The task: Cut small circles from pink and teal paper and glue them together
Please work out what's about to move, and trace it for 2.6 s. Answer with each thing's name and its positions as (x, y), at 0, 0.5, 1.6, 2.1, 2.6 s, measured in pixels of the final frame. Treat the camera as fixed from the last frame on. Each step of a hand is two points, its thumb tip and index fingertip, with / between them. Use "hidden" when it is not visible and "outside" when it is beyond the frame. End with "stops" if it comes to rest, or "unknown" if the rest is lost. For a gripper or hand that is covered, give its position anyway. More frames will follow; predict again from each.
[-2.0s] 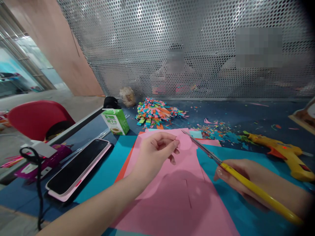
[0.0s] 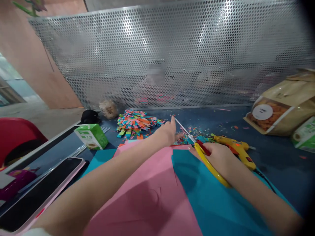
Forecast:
yellow and red scissors: (196, 144) (187, 155) (194, 165) (196, 168) (202, 164)
small pink paper circle: (152, 196) hidden (173, 179) (176, 179) (175, 181)
left hand: (184, 132)/(182, 125) (156, 197)/(153, 199) (172, 179)/(167, 179) (178, 192)/(172, 174) (175, 185)/(167, 159)
right hand: (189, 150)/(203, 160) (180, 163)/(194, 169) (171, 188)/(168, 173) (170, 184)/(171, 178) (174, 177)/(180, 173)

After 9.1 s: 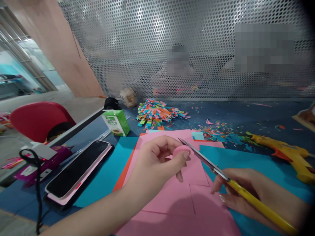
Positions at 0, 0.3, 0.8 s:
right hand: (217, 202)/(218, 202) (213, 194)/(215, 198) (218, 206)/(211, 195)

